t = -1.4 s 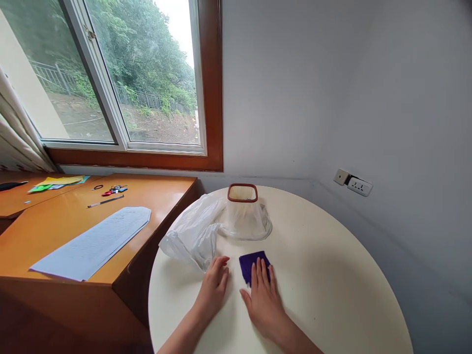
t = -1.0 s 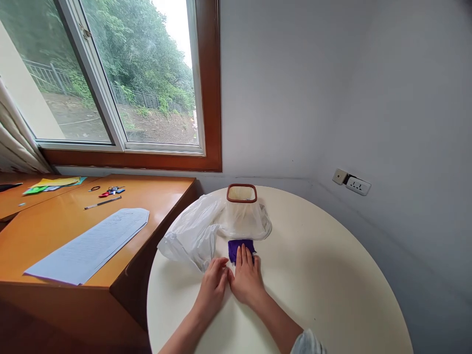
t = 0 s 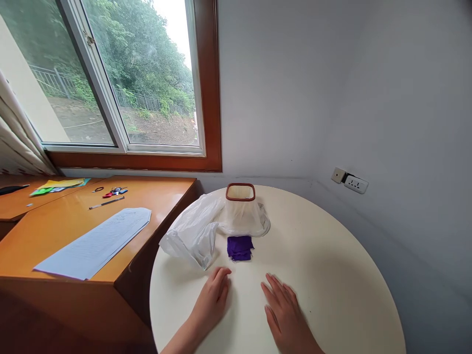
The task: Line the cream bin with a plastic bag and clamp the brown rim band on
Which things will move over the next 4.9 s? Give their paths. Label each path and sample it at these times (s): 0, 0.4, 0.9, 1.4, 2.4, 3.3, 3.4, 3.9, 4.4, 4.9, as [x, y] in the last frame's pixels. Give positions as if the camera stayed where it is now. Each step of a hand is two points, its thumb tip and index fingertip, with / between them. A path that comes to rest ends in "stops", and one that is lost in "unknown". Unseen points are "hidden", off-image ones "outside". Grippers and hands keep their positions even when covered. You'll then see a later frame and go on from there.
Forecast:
left hand: [227, 280]/[234, 277] [224, 299]/[232, 294] [224, 313]/[234, 295] [231, 320]/[243, 292] [230, 321]/[241, 291] unknown
right hand: [269, 307]/[259, 285] [288, 323]/[276, 301] [309, 332]/[293, 307] [306, 327]/[290, 303] [297, 333]/[286, 300] [297, 330]/[286, 297] [297, 331]/[286, 298] [298, 332]/[287, 298] [295, 327]/[284, 297] [293, 321]/[282, 295]

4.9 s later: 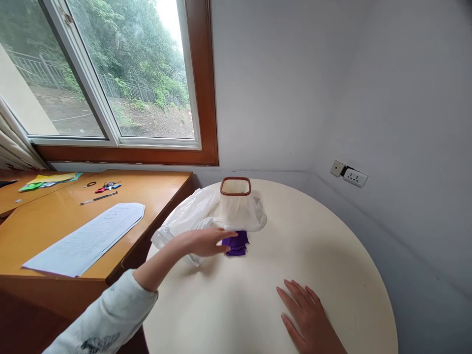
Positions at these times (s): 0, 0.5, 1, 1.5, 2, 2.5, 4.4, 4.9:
cream plastic bin: [235, 203] [235, 203] [237, 204] [240, 205] [266, 218] [275, 242] [263, 242] [261, 249]
brown rim band: [235, 186] [235, 186] [235, 186] [241, 184] [267, 194] [276, 216] [264, 222] [266, 215]
white plastic bag with paper scraps: [240, 212] [240, 212] [242, 214] [244, 216] [268, 232] [279, 257] [265, 259] [264, 265]
left hand: [227, 247]/[238, 236] [234, 204]/[235, 190] [235, 201]/[233, 197] [244, 197]/[234, 190] [266, 213]/[257, 201] [271, 237]/[264, 220] [265, 253]/[240, 225] [267, 257]/[239, 225]
right hand: [286, 316]/[276, 290] [287, 315]/[277, 290] [286, 315]/[276, 290] [286, 315]/[277, 290] [286, 314]/[277, 289] [287, 313]/[277, 290] [256, 240]/[253, 244] [266, 225]/[262, 230]

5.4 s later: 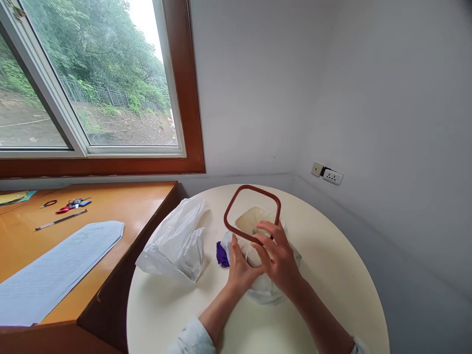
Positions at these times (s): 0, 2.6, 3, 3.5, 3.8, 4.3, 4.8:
cream plastic bin: [257, 252] [297, 262] stops
brown rim band: [252, 215] hidden [302, 222] stops
white plastic bag with paper scraps: [262, 270] [285, 271] [285, 271] [283, 270] [283, 269] [289, 268] [289, 254]
left hand: [265, 261]/[235, 233] [253, 256]/[257, 255] [246, 260]/[248, 249] [244, 252]/[250, 248] [234, 254]/[242, 239] [243, 252]/[240, 232] [247, 235]/[239, 209]

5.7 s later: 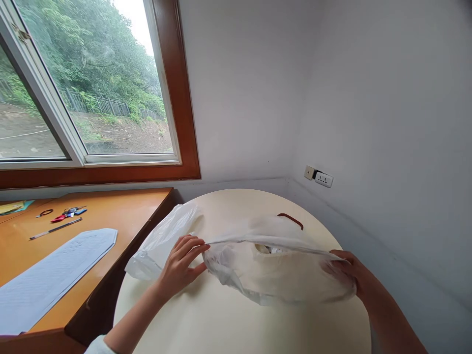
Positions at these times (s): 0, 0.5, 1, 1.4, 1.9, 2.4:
cream plastic bin: [274, 260] [274, 260] [274, 260] [274, 260] [274, 260] [267, 287]
white plastic bag with paper scraps: [277, 266] [269, 266] [266, 263] [267, 261] [260, 263] [259, 251]
left hand: [205, 256]/[211, 248] [207, 280]/[208, 284] [238, 303]/[242, 294] [251, 296]/[249, 302] [240, 251]/[241, 256] [254, 216]/[253, 222]
right hand: [332, 260]/[327, 259] [332, 321]/[321, 313] [270, 342]/[256, 318] [254, 347]/[239, 312] [293, 273]/[292, 284] [278, 280]/[293, 232]

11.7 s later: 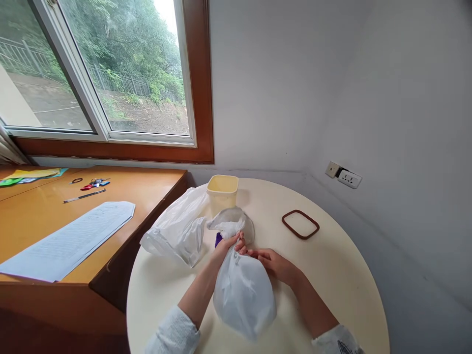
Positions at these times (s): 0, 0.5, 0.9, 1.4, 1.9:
white plastic bag with paper scraps: [244, 288] [260, 318] [259, 310] [254, 279] [256, 264]
left hand: [243, 234]/[243, 238] [277, 268]/[276, 280] [273, 277]/[273, 268] [252, 254]/[261, 236] [249, 247]/[263, 243]

